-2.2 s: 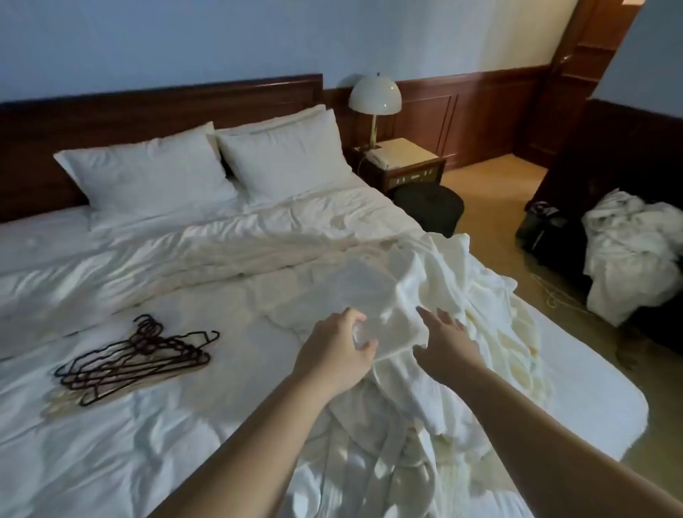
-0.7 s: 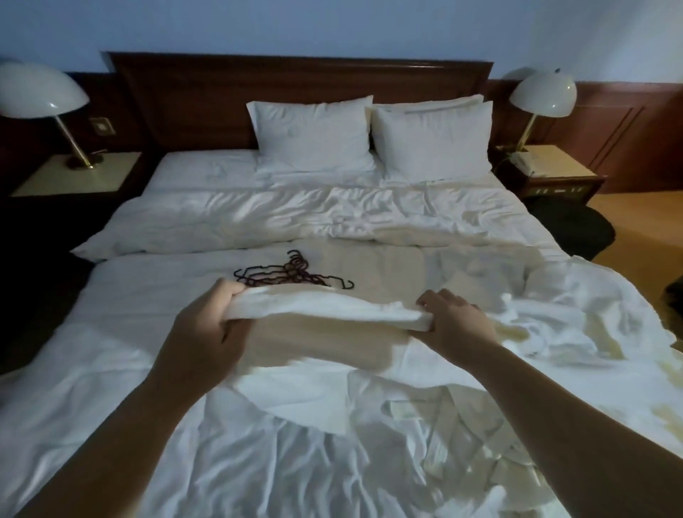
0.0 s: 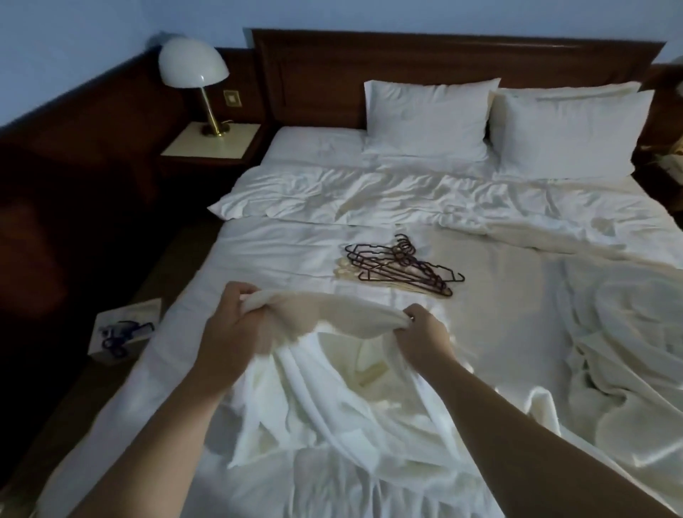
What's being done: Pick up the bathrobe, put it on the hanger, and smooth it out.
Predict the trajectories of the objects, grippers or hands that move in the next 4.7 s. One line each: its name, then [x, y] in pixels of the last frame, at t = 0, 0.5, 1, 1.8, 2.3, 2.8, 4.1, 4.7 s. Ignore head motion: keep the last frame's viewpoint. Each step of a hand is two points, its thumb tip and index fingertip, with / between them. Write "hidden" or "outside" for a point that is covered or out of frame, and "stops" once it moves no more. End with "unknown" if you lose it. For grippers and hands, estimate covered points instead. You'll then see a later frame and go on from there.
white bathrobe with red logo: [347, 390] [392, 406] [404, 412] [399, 379] [400, 389] [400, 379] [404, 348] [405, 368]
dark maroon plastic hanger: [408, 267] [408, 267] [408, 267] [408, 267] [408, 267] [408, 267] [401, 267] [431, 310]
left hand: [261, 307]/[263, 299] [342, 377]/[339, 351] [357, 389]/[358, 378] [348, 317]/[342, 334] [355, 328]/[346, 347] [365, 312]/[370, 326] [367, 318]/[369, 328] [367, 321]/[366, 327]
right hand: [404, 329]/[400, 324] [425, 361]/[433, 357] [429, 391]/[429, 375] [409, 317]/[412, 327] [411, 326]/[407, 313] [385, 322]/[388, 318] [426, 272]/[427, 271] [458, 307]/[451, 303]

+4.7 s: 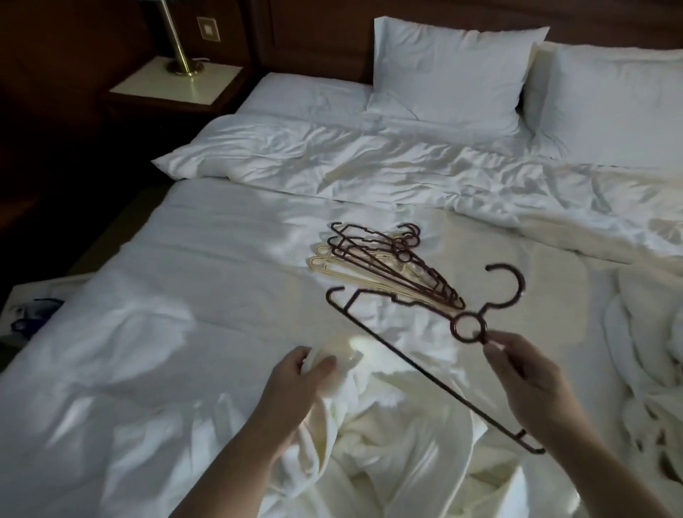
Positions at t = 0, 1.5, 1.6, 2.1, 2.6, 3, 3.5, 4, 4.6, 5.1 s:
white bathrobe with red logo: [390, 449] outside outside outside outside outside outside outside outside hidden
dark maroon plastic hanger: [443, 352] outside outside outside outside [389, 473] [410, 448] [385, 442] outside [303, 464]
left hand: [335, 357]/[333, 365] [335, 443]/[322, 442] [339, 443]/[327, 438] [348, 462]/[329, 445] [341, 451]/[336, 445] [293, 424]/[265, 432] [289, 370]/[262, 390] [294, 427]/[282, 402] [198, 465]/outside [67, 418]/outside
right hand: [489, 350]/[480, 345] outside outside outside [388, 501]/[375, 509] [421, 449]/[407, 443] [447, 430]/[431, 416] [416, 424]/[402, 421] [457, 477]/[453, 358] outside

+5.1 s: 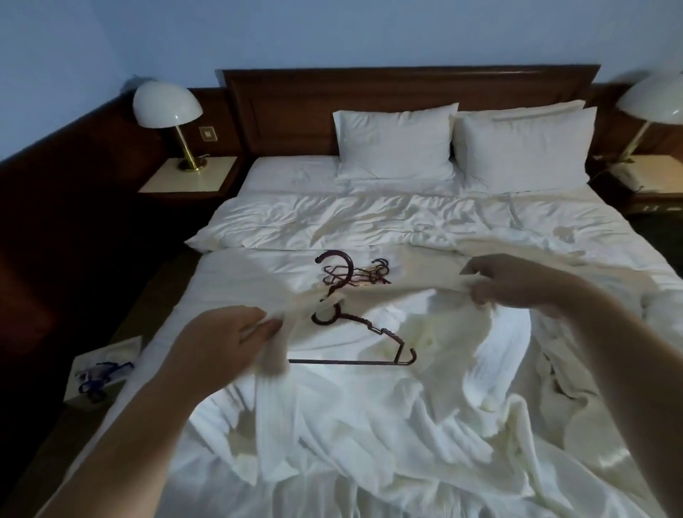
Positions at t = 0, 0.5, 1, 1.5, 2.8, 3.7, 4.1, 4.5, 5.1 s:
white bathrobe with red logo: [379, 395] [393, 398] [374, 435] [401, 390] [376, 396] [394, 408] [400, 437] [402, 443] [397, 473]
dark maroon plastic hanger: [328, 334] [368, 315] [360, 343] [412, 257] [362, 312] stops
left hand: [275, 322]/[247, 340] [318, 308]/[281, 329] [303, 368]/[292, 347] [261, 287]/[281, 278] [334, 443]/[320, 427] [354, 426]/[376, 415] outside outside outside
right hand: [477, 301]/[465, 295] [439, 302]/[431, 260] [417, 347]/[444, 364] [510, 224]/[499, 251] [453, 419]/[475, 414] [418, 457]/[419, 469] [442, 504]/[475, 470] outside outside

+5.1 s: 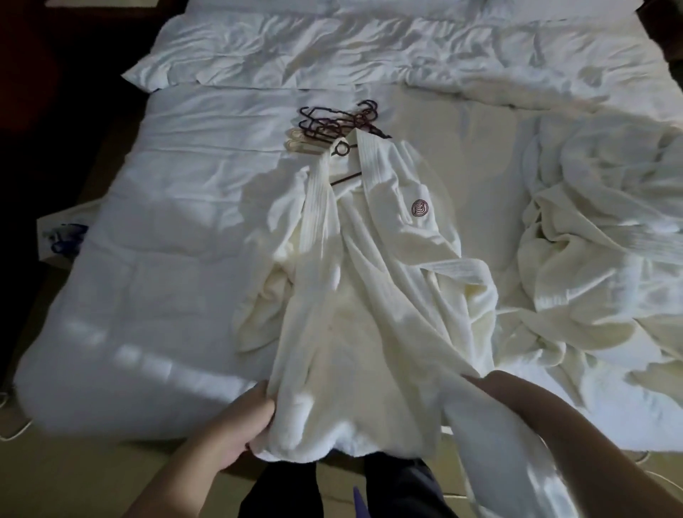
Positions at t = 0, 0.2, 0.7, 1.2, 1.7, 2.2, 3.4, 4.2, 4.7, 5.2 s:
white bathrobe with red logo: [368, 299] [368, 305] [365, 290] [374, 276] [378, 258] [374, 270] [362, 293] [351, 250] [347, 250] [343, 249]
left hand: [291, 392]/[298, 392] [294, 413]/[277, 420] [317, 342]/[297, 327] [333, 334]/[315, 322] [375, 277]/[388, 294] [385, 290]/[370, 302] [347, 381]/[332, 392] [154, 284]/[153, 276] [219, 257]/[209, 264] [163, 242]/[156, 242]
right hand: [447, 391]/[465, 403] [441, 410]/[455, 406] [387, 337]/[403, 319] [459, 276]/[468, 248] [377, 291]/[393, 290] [399, 404]/[409, 380] [402, 355]/[416, 333] [365, 289]/[368, 277] [339, 299]/[354, 284] [342, 289]/[352, 278]

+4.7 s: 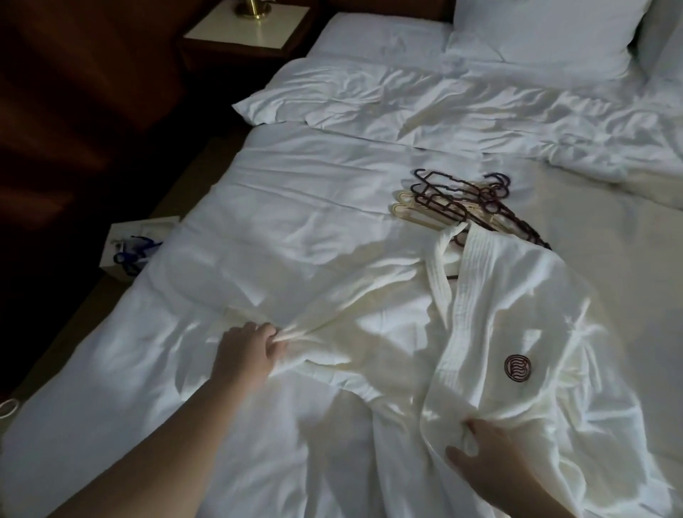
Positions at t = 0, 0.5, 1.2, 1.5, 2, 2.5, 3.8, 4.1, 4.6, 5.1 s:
white bathrobe with red logo: [464, 379] [455, 373] [473, 386] [486, 380] [493, 375] [512, 378] [505, 386] [493, 392] [482, 397] [500, 431]
left hand: [288, 345]/[271, 346] [224, 304]/[217, 302] [493, 434]/[427, 405] [476, 462]/[417, 428] [490, 457]/[416, 415] [451, 431]/[431, 430] [462, 420]/[429, 417] [471, 447]/[420, 404] unknown
right hand: [442, 454]/[459, 426] [446, 435]/[459, 417] [595, 400]/[612, 414] [682, 349]/outside outside outside outside [617, 368]/[618, 344] [555, 431]/[571, 422] outside

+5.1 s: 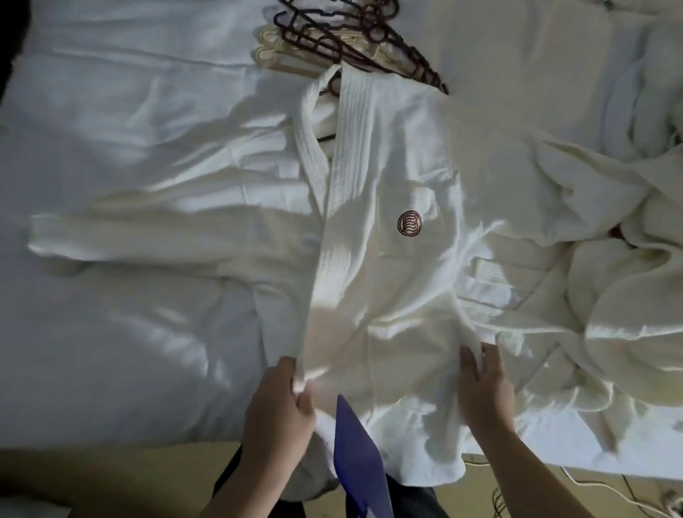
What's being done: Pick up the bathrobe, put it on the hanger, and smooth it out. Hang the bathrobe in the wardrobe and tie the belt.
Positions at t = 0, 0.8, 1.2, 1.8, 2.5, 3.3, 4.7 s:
white bathrobe with red logo: [363, 278] [362, 288] [362, 288] [353, 192] [299, 151] hidden hidden
dark maroon plastic hanger: [332, 104] [332, 104] [332, 104] [332, 104] [316, 11] hidden hidden
left hand: [306, 390]/[298, 392] [292, 305]/[273, 313] [274, 149]/[259, 116] [293, 147]/[278, 127] [198, 29]/[170, 33] unknown
right hand: [468, 350]/[471, 355] [445, 298]/[461, 259] [408, 131]/[417, 87] [402, 107]/[412, 80] [425, 21]/[436, 26] unknown

